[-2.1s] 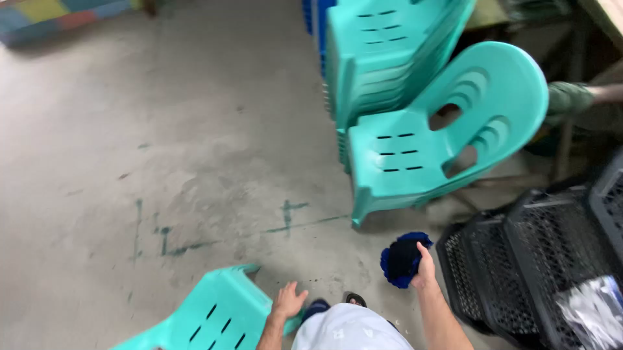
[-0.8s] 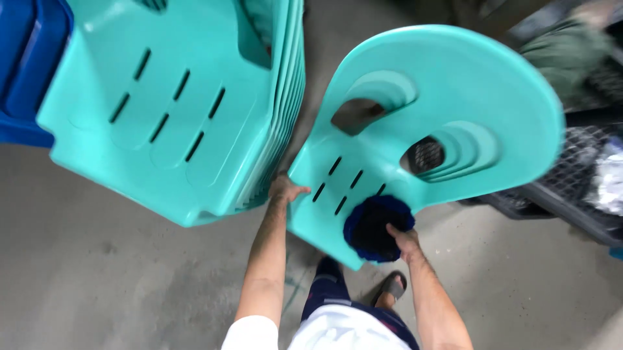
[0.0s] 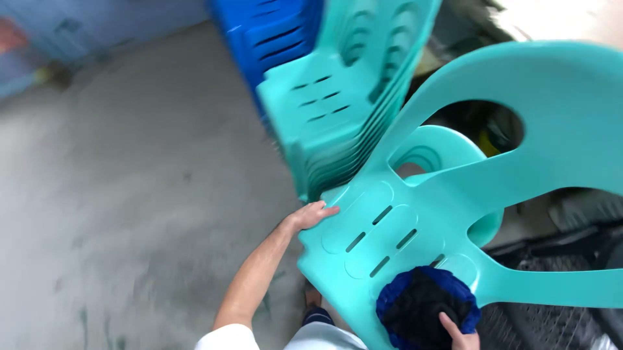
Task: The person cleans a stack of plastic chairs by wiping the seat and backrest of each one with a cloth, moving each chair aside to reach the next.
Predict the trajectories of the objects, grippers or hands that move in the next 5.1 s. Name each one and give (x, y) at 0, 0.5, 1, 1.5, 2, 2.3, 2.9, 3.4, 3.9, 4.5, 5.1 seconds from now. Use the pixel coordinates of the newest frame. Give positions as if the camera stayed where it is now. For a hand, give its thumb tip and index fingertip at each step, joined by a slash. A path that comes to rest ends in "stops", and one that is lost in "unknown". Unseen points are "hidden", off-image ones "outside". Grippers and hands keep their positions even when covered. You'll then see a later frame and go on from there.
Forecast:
teal plastic chair: (448, 214) (332, 254) outside outside outside outside outside outside outside outside outside
black and blue cloth: (426, 309) (403, 281) outside outside outside outside outside outside outside outside outside
left hand: (337, 211)/(327, 212) outside outside outside outside outside outside outside outside outside outside
right hand: (438, 316)/(449, 294) (424, 276)/(412, 247) outside outside outside outside outside outside outside outside outside

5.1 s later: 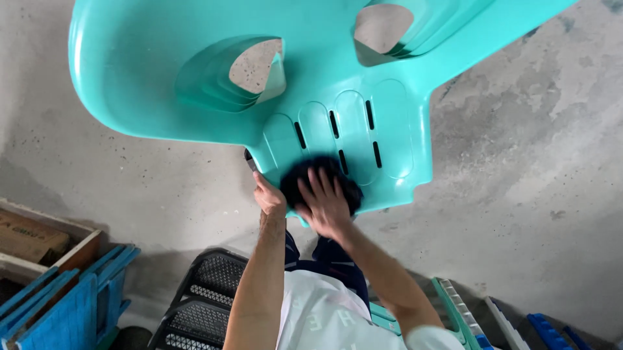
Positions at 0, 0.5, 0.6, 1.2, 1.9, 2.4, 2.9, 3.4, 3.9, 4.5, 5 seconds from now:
teal plastic chair: (326, 87) (326, 91) (331, 90) (339, 82) stops
black and blue cloth: (321, 187) (332, 199) (347, 188) (354, 134) outside outside (460, 54) (284, 15) (345, 104) (359, 140) (342, 186)
left hand: (256, 172)/(275, 181) (258, 173)/(275, 183) (260, 174)/(276, 185) (215, 154)/(238, 148) outside (93, 19)/(212, 2) (93, 29)/(204, 9) (80, 6)/outside (73, 17)/outside (144, 30)/outside outside
right hand: (306, 202)/(309, 177) (320, 210)/(330, 185) (327, 205)/(333, 179) (307, 131)/(329, 110) (265, 23)/outside (221, 29)/outside (503, 50)/(516, 29) (222, 69)/outside (304, 86)/(329, 66) (322, 152)/(335, 125) (317, 205)/(316, 175)

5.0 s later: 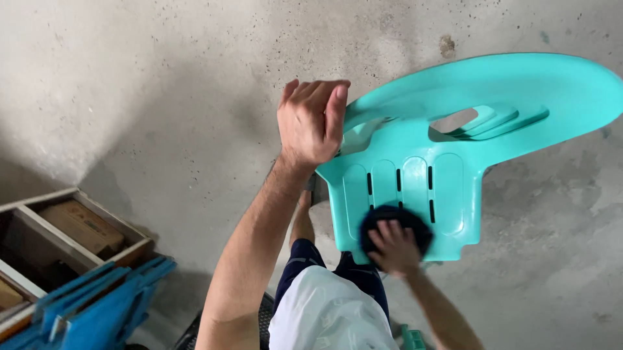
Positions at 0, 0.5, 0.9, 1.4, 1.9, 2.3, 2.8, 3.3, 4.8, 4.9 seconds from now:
black and blue cloth: (395, 233) (370, 227) (375, 170) (432, 127) (493, 48) (487, 160) (419, 222) (383, 225) (372, 228) (435, 233)
left hand: (342, 86)/(347, 85) (329, 83)/(328, 112) (330, 86)/(326, 113) (331, 94)/(330, 118) (324, 95)/(323, 119) (314, 92)/(312, 120) (318, 94)/(317, 119) (334, 93)/(338, 115) (325, 96)/(332, 114) (321, 96)/(323, 123)
right hand: (370, 246)/(373, 220) (352, 247)/(351, 223) (350, 188)/(361, 161) (393, 137)/(416, 112) (416, 106)/(455, 52) (480, 149)/(518, 148) (396, 224)/(410, 203) (363, 225)/(376, 205) (346, 237)/(354, 215) (406, 241)/(421, 220)

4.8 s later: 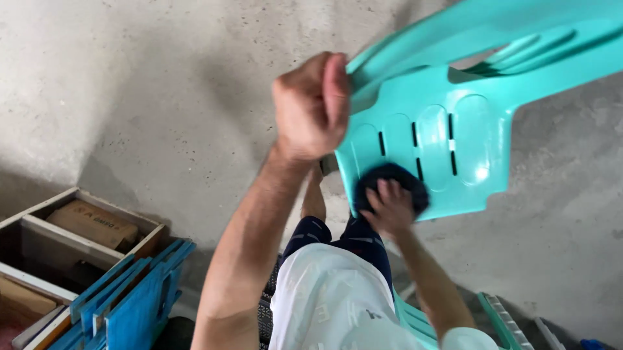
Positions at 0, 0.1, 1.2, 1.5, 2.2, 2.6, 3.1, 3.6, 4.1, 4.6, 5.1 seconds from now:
black and blue cloth: (391, 192) (459, 186) (417, 185) (442, 133) (408, 107) (543, 20) outside (494, 137) (470, 106) (396, 143) (386, 175)
left hand: (339, 59)/(347, 81) (331, 59)/(336, 93) (277, 63)/(276, 100) (294, 71)/(297, 99) (339, 68)/(342, 88) (343, 71)/(344, 93) (321, 83)/(326, 108) (310, 64)/(313, 90) (320, 70)/(327, 90) (336, 71)/(340, 90) (345, 76)/(346, 90)
right hand: (364, 205)/(371, 180) (428, 198)/(443, 173) (389, 202)/(405, 172) (400, 142)/(427, 118) (371, 97)/(405, 78) (413, 86)/(477, 50) outside (475, 129)/(507, 121) (428, 120)/(453, 94) (369, 149)/(387, 125) (354, 184)/(366, 158)

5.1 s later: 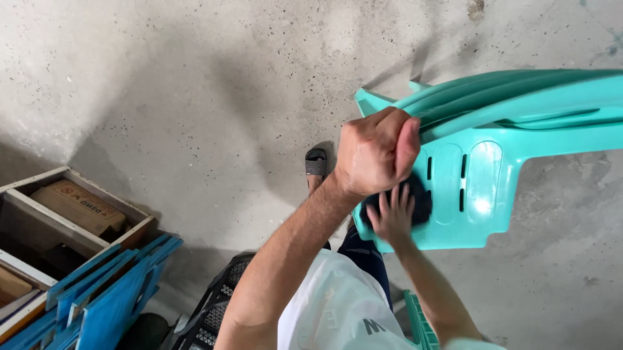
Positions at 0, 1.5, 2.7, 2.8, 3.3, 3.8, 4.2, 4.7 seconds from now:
black and blue cloth: (399, 202) (396, 219) (581, 118) (537, 107) outside (498, 175) (390, 196) (406, 174)
left hand: (413, 121)/(409, 131) (356, 113)/(347, 133) (400, 130)/(397, 142) (398, 131)/(396, 143) (371, 129)/(370, 141) (365, 111)/(356, 127) (363, 111)/(363, 127) (401, 132)/(398, 145)
right hand: (367, 206)/(383, 183) (374, 228)/(385, 205) (454, 143)/(547, 129) (427, 157)/(501, 123) outside (489, 163)/(522, 160) (371, 205)/(387, 182) (398, 159)/(432, 147)

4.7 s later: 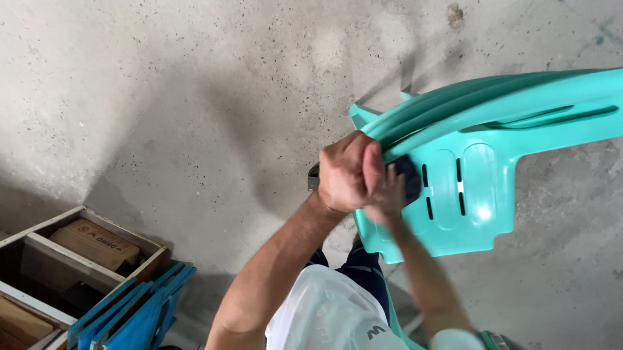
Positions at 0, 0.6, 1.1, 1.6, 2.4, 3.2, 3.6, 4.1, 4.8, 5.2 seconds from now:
black and blue cloth: (399, 182) (432, 175) (468, 224) (427, 231) (459, 153) (391, 187) (475, 178) (454, 111) outside outside
left hand: (371, 145)/(371, 157) (375, 149)/(376, 157) (350, 141)/(359, 158) (346, 136)/(350, 147) (348, 134)/(351, 145) (345, 135)/(349, 147) (340, 134)/(343, 144) (343, 132)/(347, 142) (346, 124)/(351, 134) (346, 130)/(348, 139)
right hand: (389, 168)/(421, 153) (387, 178)/(404, 151) (431, 243)/(438, 216) (407, 255)/(404, 230) (419, 170)/(430, 147) (376, 202)/(382, 179) (441, 200)/(444, 176) (414, 131)/(419, 105) (547, 92)/outside outside

